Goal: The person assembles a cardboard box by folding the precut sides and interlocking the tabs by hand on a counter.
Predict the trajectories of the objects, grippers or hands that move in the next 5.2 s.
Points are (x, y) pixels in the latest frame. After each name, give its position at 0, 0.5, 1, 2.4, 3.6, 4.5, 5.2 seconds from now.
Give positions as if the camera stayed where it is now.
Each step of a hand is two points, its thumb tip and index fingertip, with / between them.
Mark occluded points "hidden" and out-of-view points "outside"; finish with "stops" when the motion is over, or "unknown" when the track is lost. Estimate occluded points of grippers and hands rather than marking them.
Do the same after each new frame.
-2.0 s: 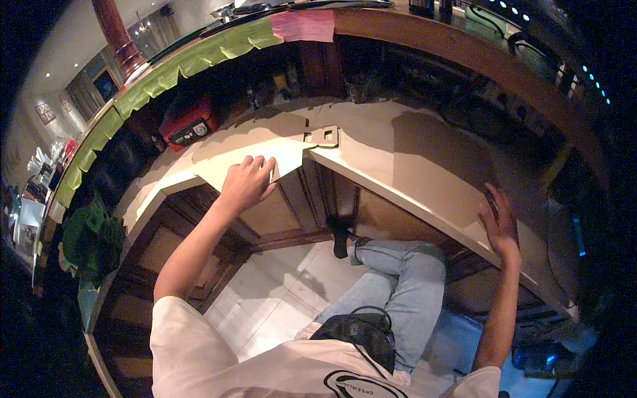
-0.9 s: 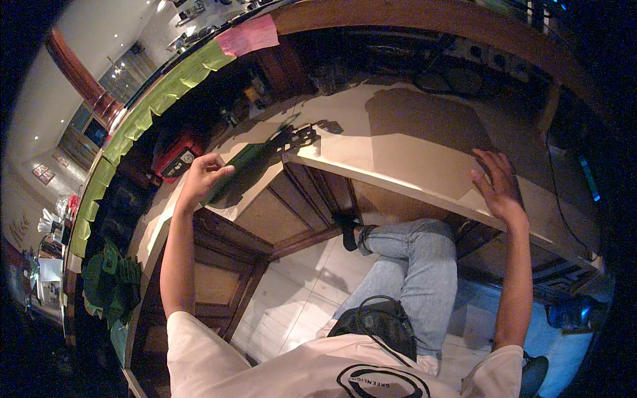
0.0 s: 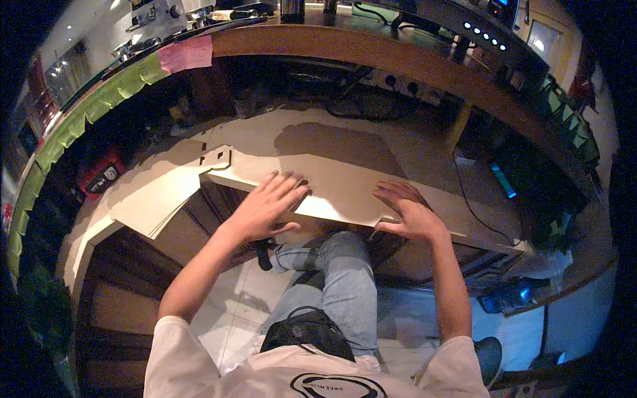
green and tan precut cardboard box blank: (340, 173) (346, 185) (349, 179) (374, 180) (354, 176) (337, 187) (357, 191)
left hand: (294, 220)/(307, 187) (320, 224)/(335, 202) (313, 213)/(319, 204) (356, 199)/(363, 178) (307, 211)/(310, 183) (294, 224)/(301, 213) (323, 236)/(327, 212)
right hand: (380, 224)/(378, 192) (381, 240)/(376, 221) (390, 229)/(393, 216) (389, 244)/(405, 216) (381, 237)/(392, 207) (351, 246)/(347, 226) (420, 220)/(420, 215)

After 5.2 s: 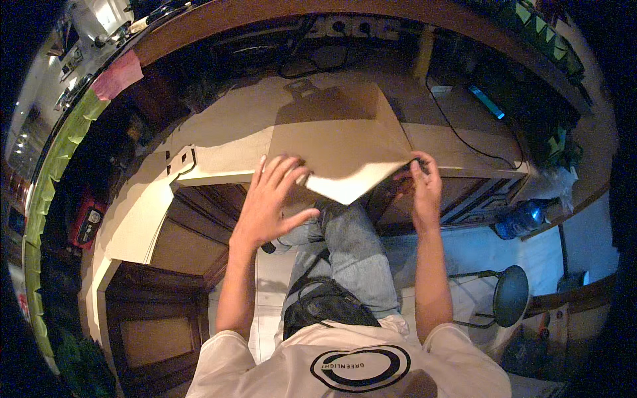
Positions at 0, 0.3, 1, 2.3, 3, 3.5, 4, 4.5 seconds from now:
green and tan precut cardboard box blank: (336, 147) (324, 138) (331, 146) (333, 133) (334, 134) (326, 141) (327, 125) (335, 131)
left hand: (312, 206)/(308, 180) (322, 204)/(328, 179) (284, 188)/(285, 177) (374, 183)/(356, 148) (360, 185)/(353, 147) (283, 192)/(273, 159) (274, 195)/(266, 159) (279, 199)/(271, 161)
right hand: (413, 162)/(411, 156) (423, 184)/(434, 163) (369, 192)/(368, 176) (389, 150)/(389, 126) (374, 192)/(370, 160) (389, 189)/(385, 157) (296, 198)/(297, 160) (382, 193)/(385, 159)

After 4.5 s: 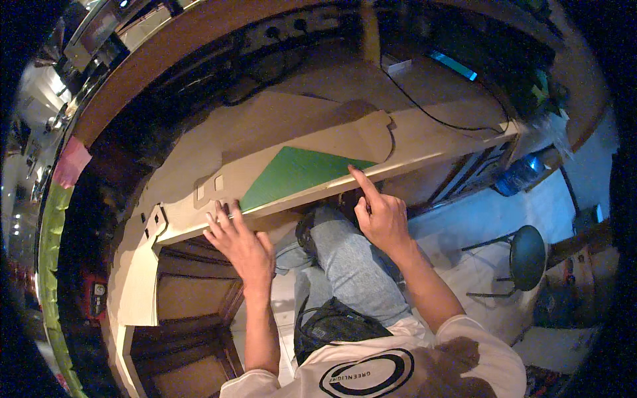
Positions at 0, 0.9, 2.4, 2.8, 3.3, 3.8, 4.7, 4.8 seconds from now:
left hand: (257, 233)/(237, 199) (268, 236)/(251, 199) (292, 223)/(278, 185) (258, 234)/(239, 201) (245, 237)/(230, 213) (258, 220)/(253, 199) (370, 206)/(342, 170) (369, 208)/(341, 170)
right hand: (362, 201)/(354, 166) (348, 204)/(343, 166) (381, 195)/(374, 159) (384, 192)/(378, 157) (391, 189)/(383, 156) (333, 208)/(330, 173) (383, 191)/(382, 158) (385, 191)/(383, 157)

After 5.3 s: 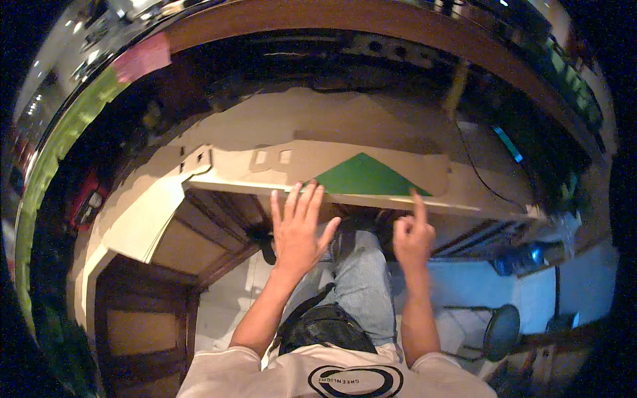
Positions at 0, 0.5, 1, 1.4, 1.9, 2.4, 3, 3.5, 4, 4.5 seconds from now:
green and tan precut cardboard box blank: (363, 152) (364, 157) (366, 167) (355, 162) (335, 158) (350, 171) (355, 181) (353, 187) (354, 183) (355, 177)
left hand: (337, 220)/(322, 187) (327, 216)/(314, 187) (290, 177)/(289, 158) (293, 184)/(288, 161) (284, 233)/(294, 199) (327, 246)/(331, 233) (342, 256)/(342, 246) (350, 255)/(343, 232) (322, 254)/(312, 218) (293, 165)/(295, 131)
right hand: (403, 221)/(414, 192) (392, 220)/(396, 188) (425, 233)/(432, 209) (448, 219)/(463, 200) (423, 239)/(435, 217) (360, 253)/(360, 231) (364, 259)/(364, 249) (366, 256)/(382, 236) (408, 255)/(421, 235) (418, 268)/(429, 250)

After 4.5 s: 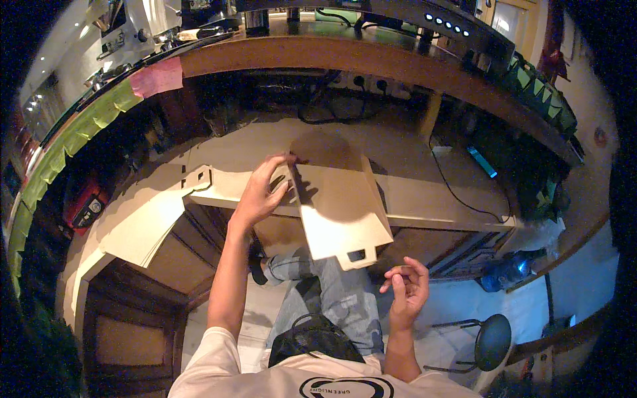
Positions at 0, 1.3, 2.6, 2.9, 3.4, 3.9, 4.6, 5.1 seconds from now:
green and tan precut cardboard box blank: (338, 197) (366, 211) (341, 198) (340, 199) (338, 202) (342, 171) (343, 204) (343, 200)
left hand: (284, 186)/(287, 156) (302, 239)/(313, 219) (286, 243)/(315, 221) (281, 240)/(309, 206) (283, 223)/(305, 199) (305, 188)/(294, 159) (295, 216)/(304, 199) (296, 217)/(308, 202)
right hand: (398, 274)/(407, 258) (402, 277)/(407, 265) (387, 241)/(378, 225) (386, 231)/(374, 210) (389, 226)/(371, 209) (377, 199)/(389, 175) (385, 225)/(383, 213) (385, 226)/(387, 215)

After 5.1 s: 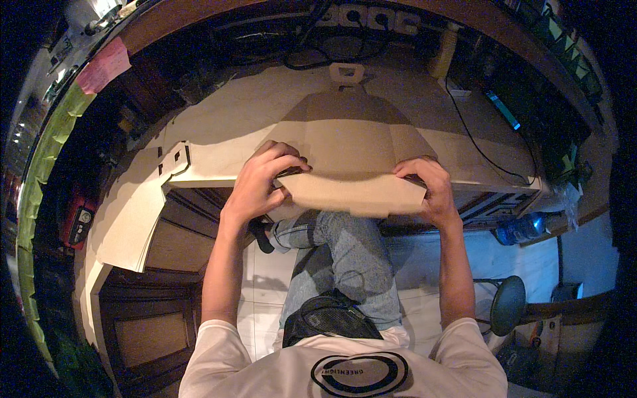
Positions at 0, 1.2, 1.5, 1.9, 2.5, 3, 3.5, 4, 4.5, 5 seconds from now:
green and tan precut cardboard box blank: (346, 159) (366, 135) (367, 139) (370, 142) (371, 140) (370, 140) (367, 137) (364, 138) (359, 131) (366, 160)
left hand: (291, 186)/(303, 167) (322, 153)/(310, 131) (317, 150)/(307, 130) (318, 148)/(311, 127) (312, 144)/(313, 128) (306, 141)/(315, 127) (298, 143)/(313, 127) (298, 143)/(312, 128) (292, 146)/(295, 126) (349, 239)/(356, 189)
right hand: (400, 189)/(401, 175) (326, 202)/(341, 158) (355, 205)/(359, 159) (373, 204)/(383, 164) (372, 204)/(381, 162) (315, 201)/(316, 157) (344, 203)/(339, 160) (372, 202)/(381, 162) (323, 202)/(321, 158) (369, 231)/(386, 196)

